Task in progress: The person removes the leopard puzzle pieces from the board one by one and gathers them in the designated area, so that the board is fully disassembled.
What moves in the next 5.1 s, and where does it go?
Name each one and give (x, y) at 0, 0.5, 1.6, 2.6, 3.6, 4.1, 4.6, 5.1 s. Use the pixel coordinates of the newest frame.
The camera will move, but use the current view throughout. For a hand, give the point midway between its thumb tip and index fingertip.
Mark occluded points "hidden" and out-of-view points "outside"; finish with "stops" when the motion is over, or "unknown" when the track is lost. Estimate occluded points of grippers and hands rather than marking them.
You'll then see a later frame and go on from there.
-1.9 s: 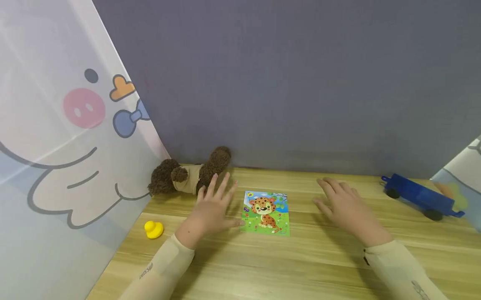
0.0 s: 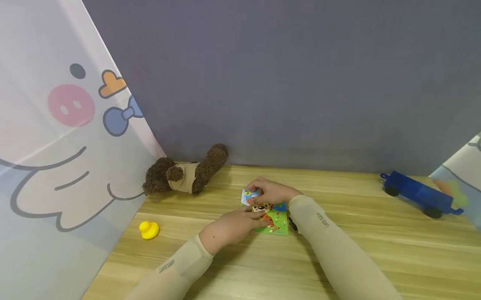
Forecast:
puzzle corner piece with sky and yellow logo: (249, 196) (248, 196) (249, 196) (256, 188) (303, 194) (302, 198) stops
right hand: (246, 199) (246, 200) (248, 198) (255, 185) (305, 193) (304, 197) (299, 185) (278, 183)

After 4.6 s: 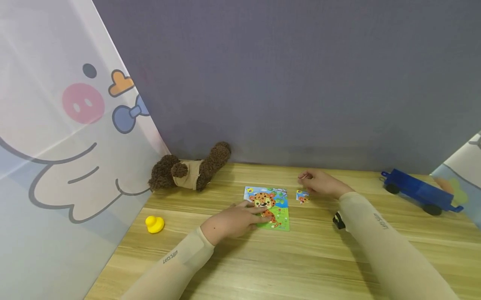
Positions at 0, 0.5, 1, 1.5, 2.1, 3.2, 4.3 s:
right hand: (300, 183) (280, 181) (265, 186) (260, 190) (259, 197) (259, 197) (262, 192)

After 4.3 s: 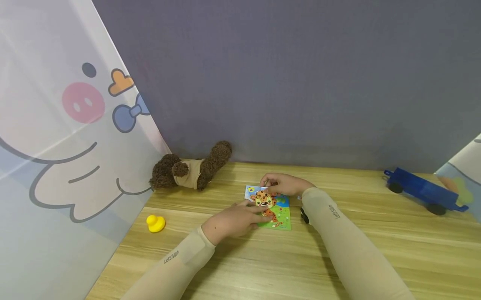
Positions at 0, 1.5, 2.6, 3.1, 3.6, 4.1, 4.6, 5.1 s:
puzzle piece with leopard forehead: (265, 194) (307, 183) (322, 197) stops
right hand: (263, 191) (308, 180) (322, 195) (322, 193) (317, 183) (291, 185) (279, 191) (277, 195)

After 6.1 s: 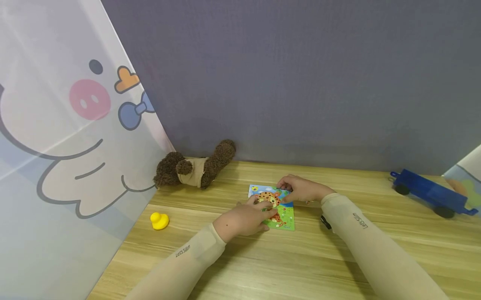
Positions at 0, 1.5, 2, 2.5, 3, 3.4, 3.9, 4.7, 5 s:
puzzle corner piece with tree and blue water: (286, 195) (285, 194) (287, 188) (309, 181) (343, 184) (350, 199) stops
right hand: (280, 198) (281, 193) (285, 185) (310, 176) (343, 179) (348, 195) (348, 197) (345, 189) (323, 186)

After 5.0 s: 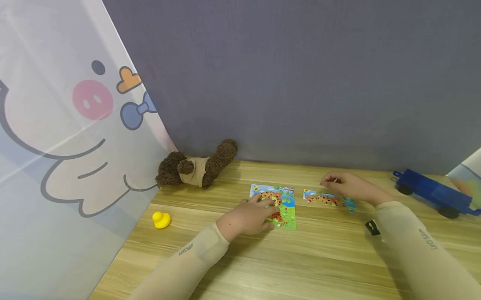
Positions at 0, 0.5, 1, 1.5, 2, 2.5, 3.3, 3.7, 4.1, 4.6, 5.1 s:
puzzle edge piece with flowers and leopard cheek: hidden (257, 206) (257, 206) (256, 204) (257, 200) (258, 199) (259, 199) (258, 199) (258, 199) (260, 192) (299, 199)
left hand: (279, 222) (258, 210) (254, 205) (255, 206) (255, 206) (255, 207) (255, 207) (255, 207) (254, 207) (255, 206) (263, 205)
right hand: (324, 186) (277, 190) (259, 198) (257, 205) (256, 205) (256, 204) (257, 201) (258, 200) (258, 199) (264, 187) (300, 196)

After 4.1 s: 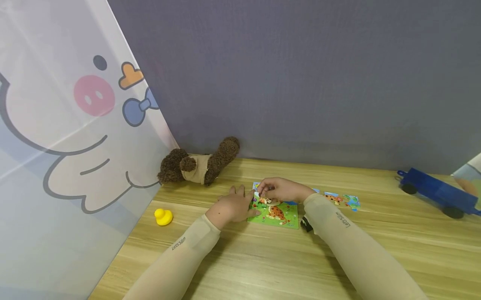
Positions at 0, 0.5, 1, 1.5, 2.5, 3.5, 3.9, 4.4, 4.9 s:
puzzle edge piece with flowers and leopard cheek: (261, 197) (262, 191) (302, 197) (313, 208) stops
left hand: (257, 205) (257, 204) (265, 203) stops
right hand: (260, 197) (267, 186) (303, 194) (315, 208) (308, 192) (274, 189) (273, 195) (272, 203) (273, 203)

